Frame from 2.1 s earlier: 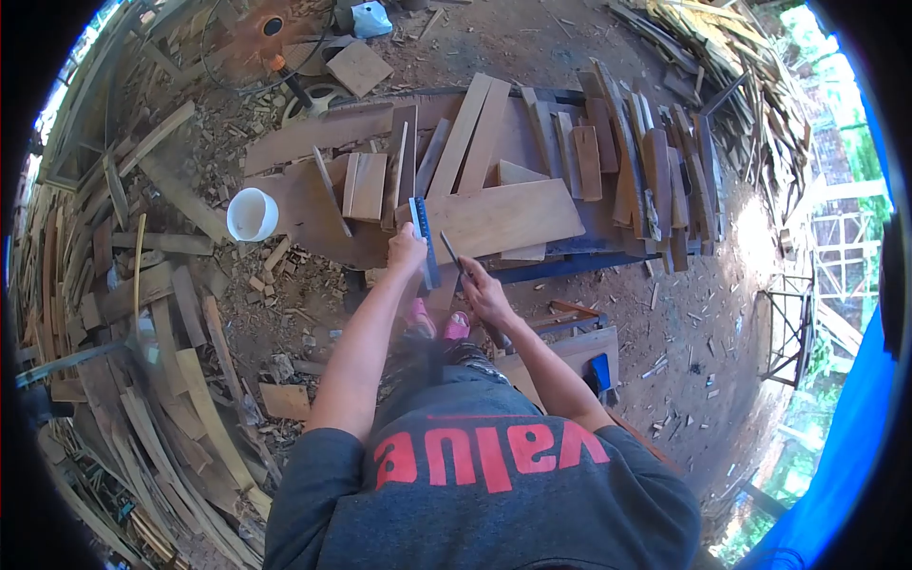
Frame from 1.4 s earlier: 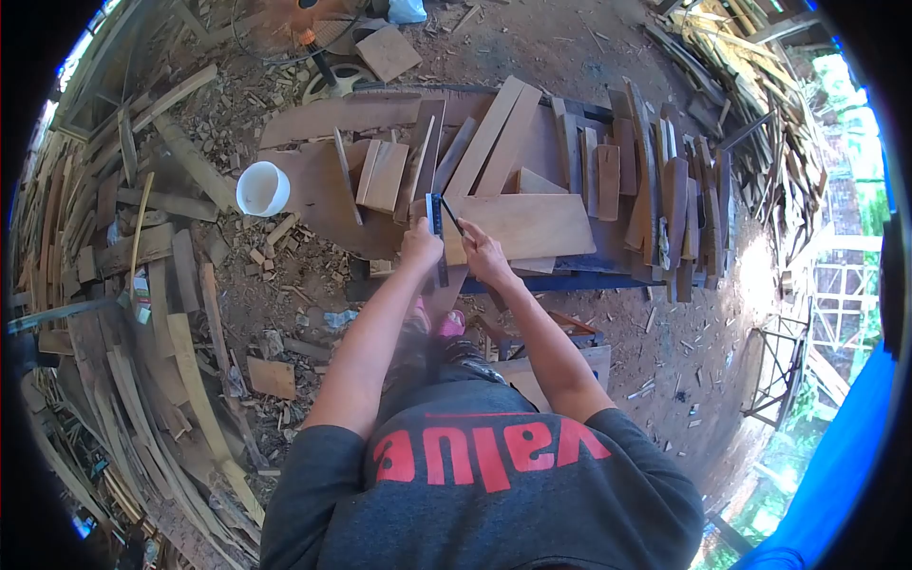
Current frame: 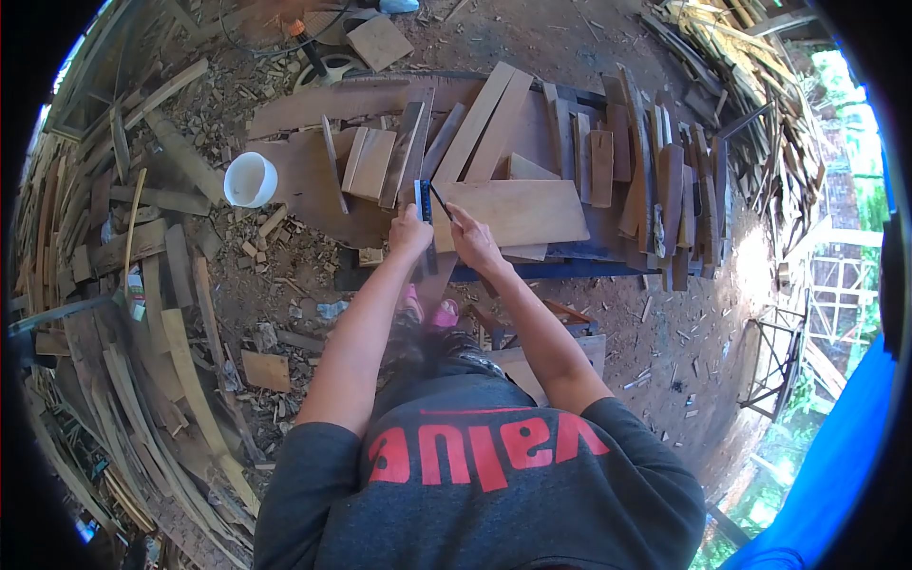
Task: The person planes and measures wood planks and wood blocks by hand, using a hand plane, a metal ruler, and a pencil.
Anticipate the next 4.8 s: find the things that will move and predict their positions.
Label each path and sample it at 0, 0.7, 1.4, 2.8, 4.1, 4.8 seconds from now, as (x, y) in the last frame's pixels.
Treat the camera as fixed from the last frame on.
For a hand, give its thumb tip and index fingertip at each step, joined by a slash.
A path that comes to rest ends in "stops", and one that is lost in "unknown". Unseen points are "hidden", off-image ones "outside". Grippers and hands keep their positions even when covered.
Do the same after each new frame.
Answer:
blue metal ruler (try square): (426, 219) (424, 225) (425, 221) (393, 252) (706, 193) (689, 189)
wood-handled chisel: (456, 225) (457, 270) (454, 224) (509, 289) (705, 219) (703, 198)
left hand: (422, 222)/(416, 213) (421, 226)/(417, 218) (422, 223)/(414, 218) (391, 251)/(386, 257) (457, 217)/(452, 236) (458, 217)/(452, 236)
right hand: (455, 223)/(451, 204) (463, 284)/(458, 262) (453, 224)/(450, 203) (505, 309)/(507, 308) (701, 213)/(702, 217) (707, 201)/(709, 202)

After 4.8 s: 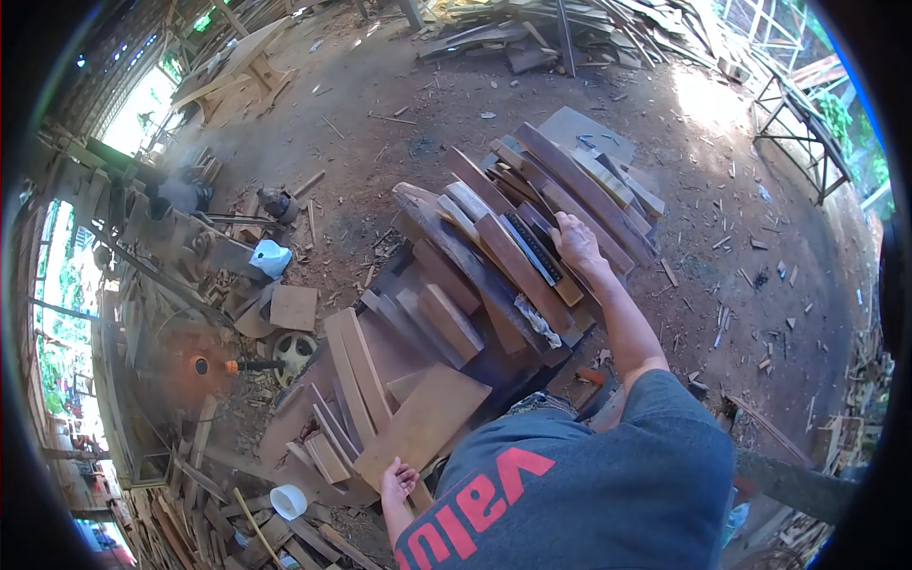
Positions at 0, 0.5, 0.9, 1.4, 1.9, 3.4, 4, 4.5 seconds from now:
reddish wooden block with slot: (452, 322) (452, 322) (452, 322) (452, 322) (440, 320) (465, 344) (458, 346) (471, 350)
left hand: (394, 457)/(404, 466) (395, 457)/(406, 467) (396, 457)/(406, 467) (396, 457)/(407, 466) (398, 462)/(409, 468) (324, 472)/(322, 472) (330, 474)/(338, 471) (348, 494)/(350, 493)
right hand: (553, 229)/(559, 222) (527, 257)/(527, 252) (520, 319)/(522, 298) (518, 336)/(513, 310) (441, 338)/(429, 309) (467, 368)/(475, 326) (467, 371)/(474, 337) (518, 347)/(522, 330)

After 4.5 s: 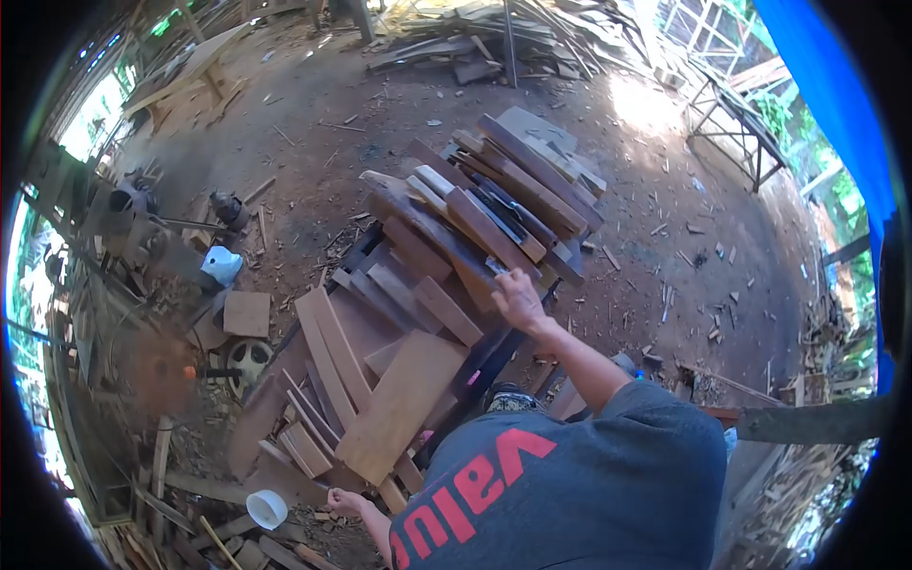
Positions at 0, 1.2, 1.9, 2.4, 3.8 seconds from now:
dark sandpaper sheet: hidden (508, 191) (432, 268) (428, 336) (441, 346)
short pale wooden block: (519, 235) (519, 235) (519, 235) (501, 215) (440, 276)
left hand: (332, 489)/(333, 488) (404, 416)/(383, 414) (419, 322)/(413, 321) (427, 343)/(415, 338) (439, 357)/(438, 353)
right hand: (496, 296)/(499, 280) (524, 190)/(525, 194) (453, 259)/(451, 257) (519, 241)/(530, 230) (505, 225)/(505, 224)

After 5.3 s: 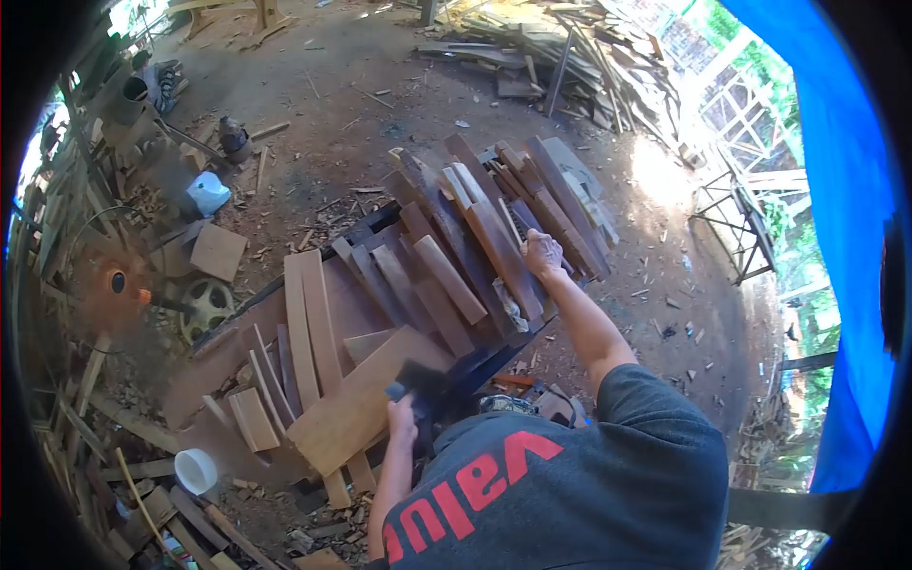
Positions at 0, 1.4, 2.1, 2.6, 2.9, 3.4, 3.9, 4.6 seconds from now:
dark sandpaper sheet: (418, 385) (455, 326) (438, 351) (415, 377) (402, 390) (384, 409) (396, 414) (414, 386)
left hand: (411, 391)/(410, 387) (452, 316)/(466, 322) (429, 343)/(445, 347) (401, 368)/(416, 371) (382, 380)/(397, 383) (371, 397)/(383, 399) (378, 394)/(388, 397) (397, 379)/(397, 384)
right hand: (527, 244)/(530, 243) (589, 177)/(588, 177) (577, 188)/(583, 167) (579, 182)/(585, 179) (576, 185)/(579, 185) (577, 170)/(577, 170) (586, 176)/(585, 176) (462, 293)/(463, 269)

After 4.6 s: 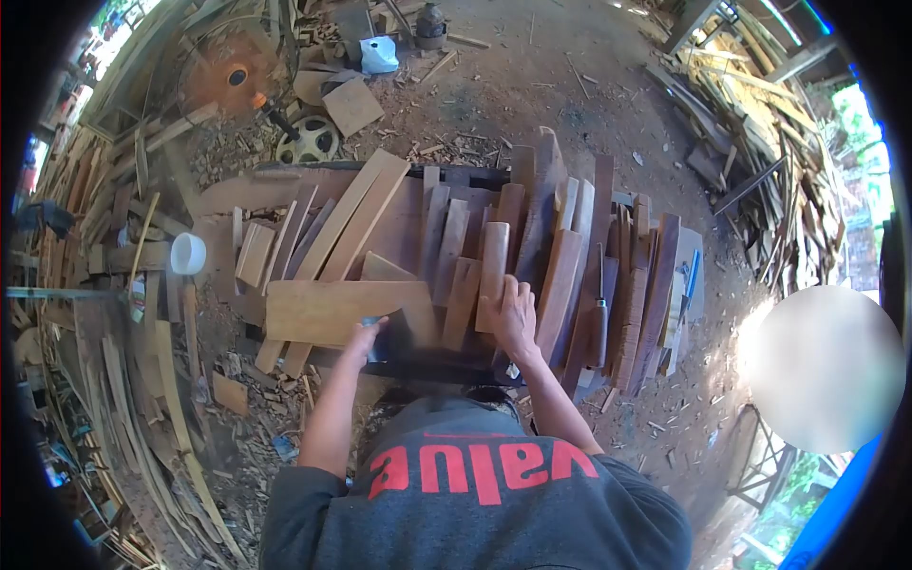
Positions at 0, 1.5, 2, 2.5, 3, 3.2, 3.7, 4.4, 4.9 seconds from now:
dark sandpaper sheet: (393, 335) (395, 313) (416, 331) (421, 325) (462, 328) (444, 336) (427, 344) (412, 327) (383, 307)
short pale wooden block: (493, 274) (396, 294) (429, 313) (438, 312) (481, 319) (462, 324) (444, 328) (427, 312) (394, 295)
left hand: (384, 318)/(383, 321) (404, 307)/(407, 306) (388, 326)/(384, 313) (348, 301)/(331, 282) (345, 294)/(331, 278) (345, 293)/(331, 278) (340, 284)/(328, 286) (326, 283)/(317, 274) (337, 268)/(326, 263)
right hand: (488, 298)/(508, 279) (386, 344)/(389, 294) (411, 346)/(428, 326) (416, 338)/(435, 323) (458, 328)/(477, 329) (436, 345)/(456, 342) (420, 356)/(438, 343) (404, 338)/(424, 321) (376, 318)/(390, 294)

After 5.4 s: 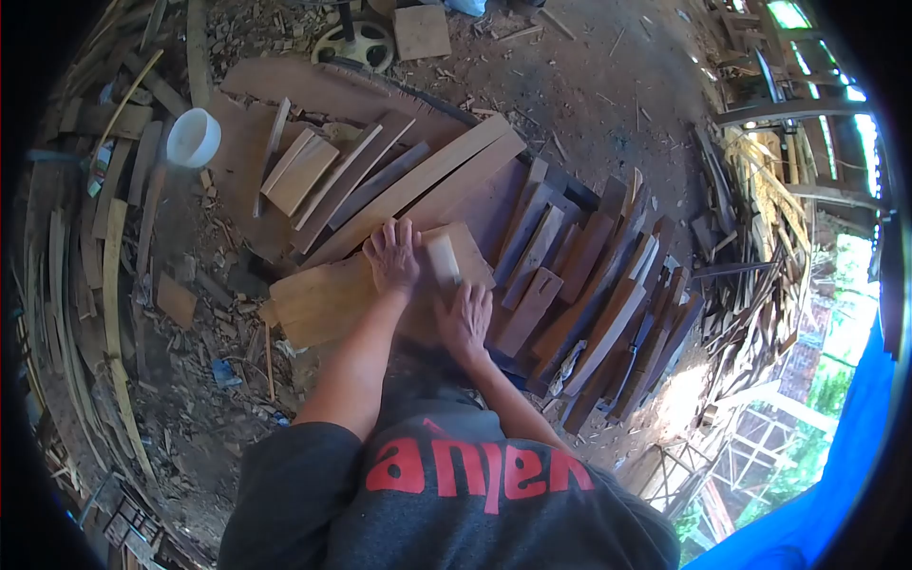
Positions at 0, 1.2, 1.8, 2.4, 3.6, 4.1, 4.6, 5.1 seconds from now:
dark sandpaper sheet: (450, 292) (448, 225) (450, 238) (438, 308) (418, 257) (413, 253) (413, 254) (404, 256)
short pale wooden block: (446, 274) (443, 208) (445, 220) (432, 291) (417, 237) (412, 232) (411, 233) (402, 236)
left hand: (416, 238)/(404, 222) (412, 240)/(407, 226) (412, 238)/(404, 223) (375, 243)/(369, 242) (376, 246)/(369, 241) (376, 254)/(369, 239) stops
right hand: (439, 298)/(464, 281) (439, 238)/(462, 227) (439, 245)/(463, 233) (432, 308)/(453, 297) (407, 259)/(432, 254) (398, 254)/(425, 248) (399, 258)/(426, 249) (390, 264)/(418, 255)

